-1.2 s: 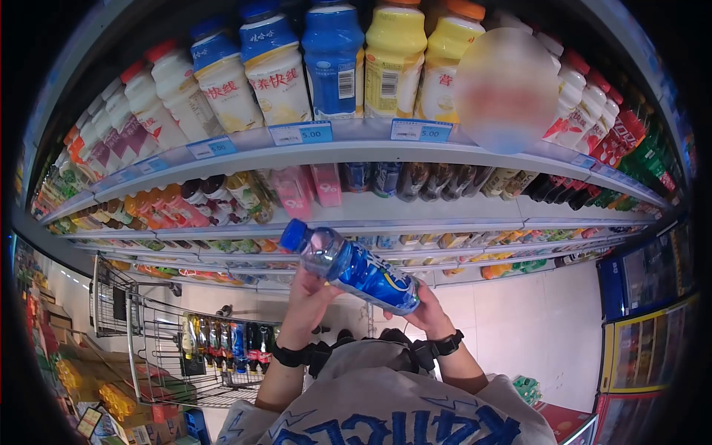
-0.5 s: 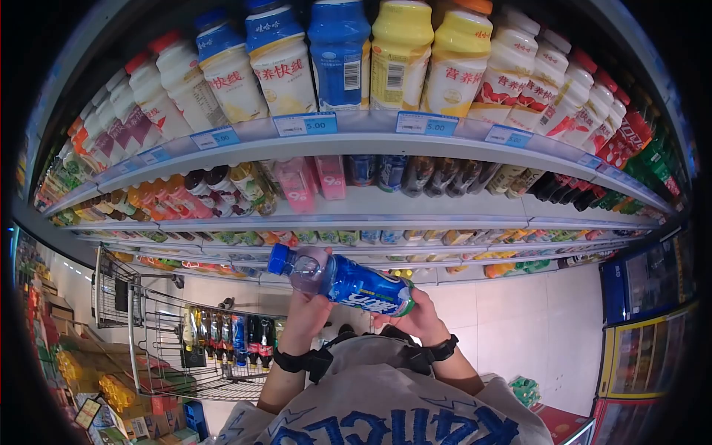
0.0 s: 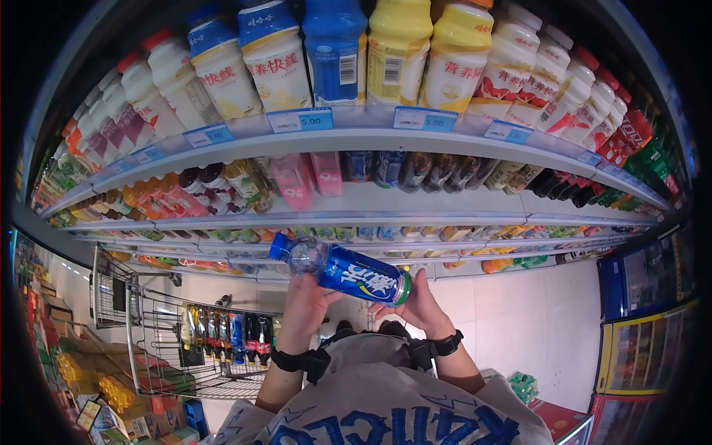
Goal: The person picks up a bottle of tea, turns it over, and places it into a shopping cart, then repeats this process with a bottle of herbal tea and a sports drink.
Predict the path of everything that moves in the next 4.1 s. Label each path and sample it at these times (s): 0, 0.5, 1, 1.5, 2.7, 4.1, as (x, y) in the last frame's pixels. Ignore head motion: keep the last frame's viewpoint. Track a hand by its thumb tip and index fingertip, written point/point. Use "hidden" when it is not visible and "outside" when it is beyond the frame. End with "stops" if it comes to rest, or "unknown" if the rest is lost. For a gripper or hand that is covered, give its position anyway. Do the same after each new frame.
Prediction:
blue sports drink bottle: (345, 270) (351, 257) (346, 262) (342, 265) (344, 263) (337, 259)
left hand: (300, 271)/(321, 251) (305, 264)/(317, 251) (316, 263)/(319, 245) (307, 262)/(315, 239) (303, 271)/(328, 243) (307, 264)/(329, 237)
right hand: (412, 274)/(378, 271) (407, 295)/(390, 266) (389, 316)/(392, 266) (410, 312)/(395, 264) (409, 300)/(382, 273) (411, 282)/(368, 276)

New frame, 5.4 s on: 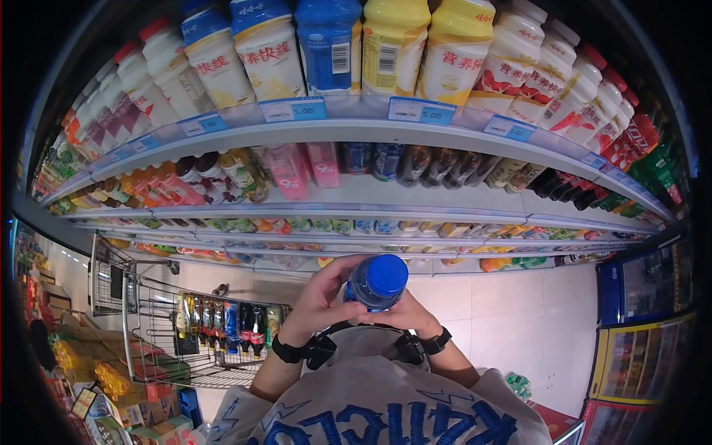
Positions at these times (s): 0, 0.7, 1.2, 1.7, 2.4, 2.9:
blue sports drink bottle: (373, 286) (374, 276) (405, 271) (358, 321) (246, 420) (232, 393)
left hand: (365, 310)/(364, 255) (342, 238)/(351, 220) (358, 262)/(394, 267) (303, 317)/(324, 304) (221, 432)/(227, 425) (225, 415)/(229, 410)
right hand: (363, 321)/(358, 280) (428, 309)/(402, 261) (474, 301)/(424, 256) (425, 307)/(371, 300) (259, 404)/(255, 396) (229, 368)/(231, 367)

